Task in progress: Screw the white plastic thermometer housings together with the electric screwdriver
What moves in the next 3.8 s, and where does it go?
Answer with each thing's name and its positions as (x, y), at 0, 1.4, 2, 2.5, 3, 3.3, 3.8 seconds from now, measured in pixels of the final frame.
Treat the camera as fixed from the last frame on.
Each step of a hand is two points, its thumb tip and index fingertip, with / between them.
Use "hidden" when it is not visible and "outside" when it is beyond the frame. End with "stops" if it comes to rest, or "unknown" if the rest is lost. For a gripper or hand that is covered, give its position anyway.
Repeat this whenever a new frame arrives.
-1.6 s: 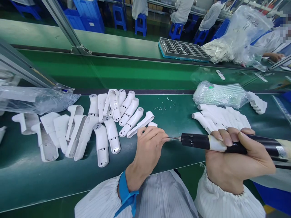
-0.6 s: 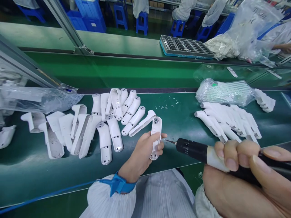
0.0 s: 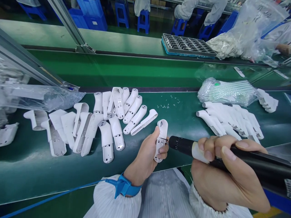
black electric screwdriver: (218, 157) hidden (214, 105) (229, 118) (240, 139) (240, 140) (237, 141)
white thermometer housing: (161, 139) (199, 119) (201, 122) (204, 125) stops
left hand: (161, 123)/(167, 137) (197, 129)/(194, 126) (163, 131)/(165, 128) (168, 128)/(168, 123) (171, 130)/(174, 133) (170, 131)/(174, 136) (168, 131)/(172, 136)

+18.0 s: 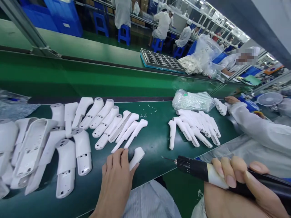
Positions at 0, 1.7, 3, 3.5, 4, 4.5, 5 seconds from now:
black electric screwdriver: (230, 179) (197, 172) (187, 170) (192, 162) (196, 155) (184, 116) (189, 119)
white thermometer housing: (135, 159) (140, 160) (143, 160) (145, 160) (143, 147) (140, 152) (141, 149)
left hand: (134, 162)/(130, 152) (136, 135)/(148, 145) (140, 137)/(151, 150) (141, 136)/(151, 155) (148, 146)/(147, 155) (137, 155)/(137, 146) (141, 151)/(138, 143)
right hand: (249, 174)/(253, 174) (203, 166)/(219, 163) (190, 165)/(205, 162) unknown

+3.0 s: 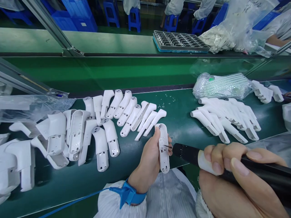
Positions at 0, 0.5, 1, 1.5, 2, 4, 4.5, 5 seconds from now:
black electric screwdriver: (223, 166) (229, 157) (233, 150) (211, 103) (219, 107) (229, 170) (218, 169) (233, 157)
white thermometer housing: (164, 148) (166, 148) (162, 135) (159, 140) (160, 137) (162, 146) (164, 146) (175, 142)
left hand: (160, 126)/(172, 139) (161, 124)/(172, 144) (168, 135)/(167, 143) (157, 143)/(156, 134) (161, 139)/(158, 131) (160, 126)/(172, 139) (163, 128)/(172, 143) (178, 129)/(180, 144)

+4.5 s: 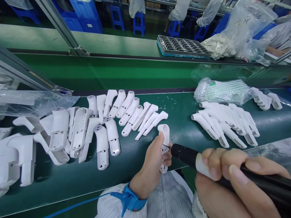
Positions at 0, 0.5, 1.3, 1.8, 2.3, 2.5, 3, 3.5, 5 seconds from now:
black electric screwdriver: (218, 169) (233, 161) (240, 156) (242, 155) (248, 150) (254, 145) (258, 146) (260, 142) (260, 141)
white thermometer housing: (165, 147) (176, 143) (211, 127) (211, 127) (223, 132) (235, 130) (260, 123) (266, 119) (266, 119)
bunch of white thermometer housings: (220, 124) (220, 124) (218, 116) (222, 121) (223, 124) (230, 124) (240, 119) (243, 119) (231, 114)
left hand: (165, 129)/(173, 144) (179, 130)/(180, 145) (204, 101)/(199, 99) (218, 107)/(212, 103) (204, 135)/(211, 118) (214, 133)/(217, 117) (230, 128)/(226, 111) (231, 128)/(226, 114) (231, 105)/(224, 99)

